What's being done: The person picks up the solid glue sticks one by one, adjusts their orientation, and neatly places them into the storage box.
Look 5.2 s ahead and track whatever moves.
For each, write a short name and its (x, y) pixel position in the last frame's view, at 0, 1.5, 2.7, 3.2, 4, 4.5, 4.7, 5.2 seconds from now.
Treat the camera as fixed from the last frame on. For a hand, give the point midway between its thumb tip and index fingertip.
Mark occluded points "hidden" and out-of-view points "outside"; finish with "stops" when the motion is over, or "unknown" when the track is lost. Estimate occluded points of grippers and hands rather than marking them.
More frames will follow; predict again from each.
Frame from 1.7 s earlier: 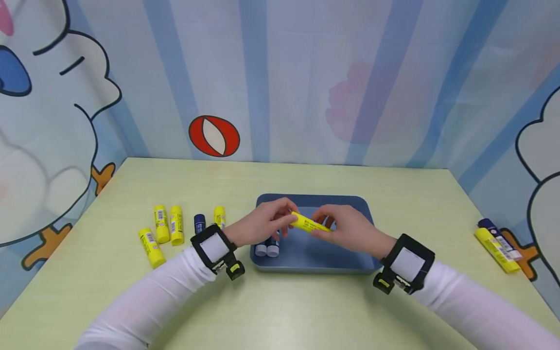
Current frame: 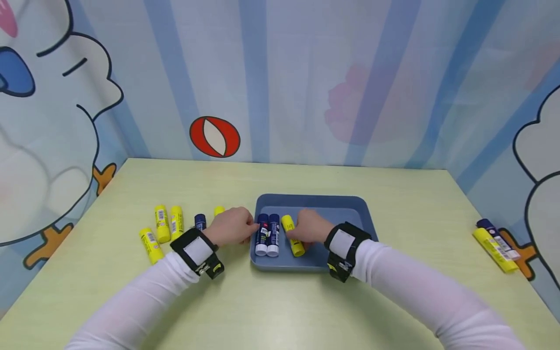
yellow glue stick: (495, 251) (495, 251) (495, 251) (482, 239) (475, 241) (464, 236) (453, 229) (396, 209)
right hand: (290, 232) (349, 208) (474, 238) (472, 242) (469, 245) (456, 239) (440, 229) (387, 207)

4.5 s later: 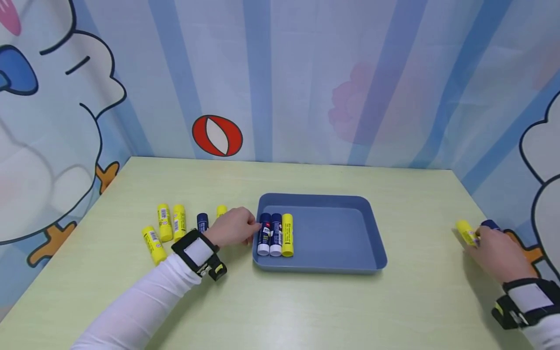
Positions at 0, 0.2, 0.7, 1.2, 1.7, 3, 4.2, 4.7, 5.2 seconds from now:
yellow glue stick: (470, 237) (459, 230) (401, 209) (342, 215) (315, 231) (299, 235) stops
right hand: (460, 240) (444, 230) (391, 207) (337, 212) (311, 228) (305, 219) (472, 226) (475, 231) (478, 233)

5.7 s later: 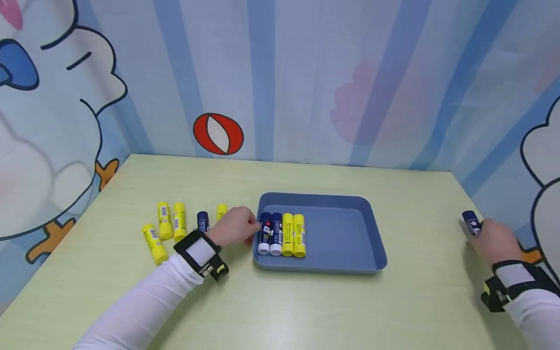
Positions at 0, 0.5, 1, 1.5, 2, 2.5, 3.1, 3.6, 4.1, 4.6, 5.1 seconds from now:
dark blue glue stick: (447, 212) (408, 192) (348, 212) (324, 230) (314, 235) stops
yellow glue stick: (221, 210) (221, 210) (221, 210) (221, 210) (221, 210) (221, 210) (221, 210) (221, 210) (221, 210) (221, 210) (227, 223)
left hand: (258, 228) (259, 227) (259, 227) (259, 228) (259, 227) (259, 228) (259, 227) (259, 228) (259, 226) (229, 208) (232, 212)

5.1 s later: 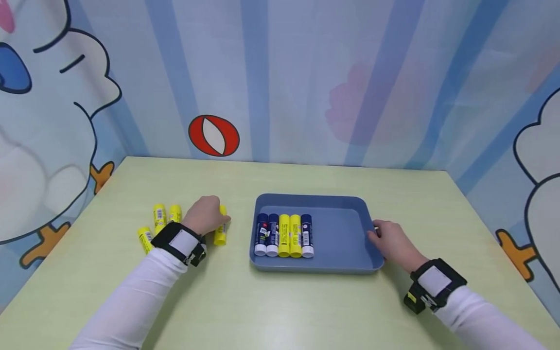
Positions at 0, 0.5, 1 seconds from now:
yellow glue stick: (221, 226) (226, 223) (246, 204)
left hand: (228, 214) (232, 206) (247, 190)

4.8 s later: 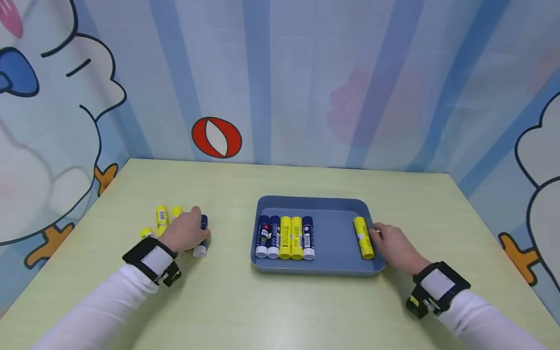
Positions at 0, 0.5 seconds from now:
dark blue glue stick: (202, 235) (217, 217)
left hand: (209, 222) (222, 204)

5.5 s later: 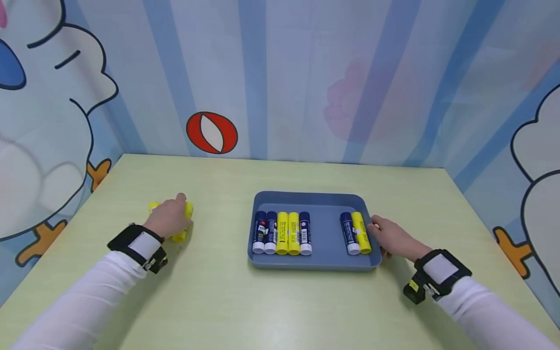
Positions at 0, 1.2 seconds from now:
yellow glue stick: (185, 222) (266, 197)
left hand: (195, 211) (262, 184)

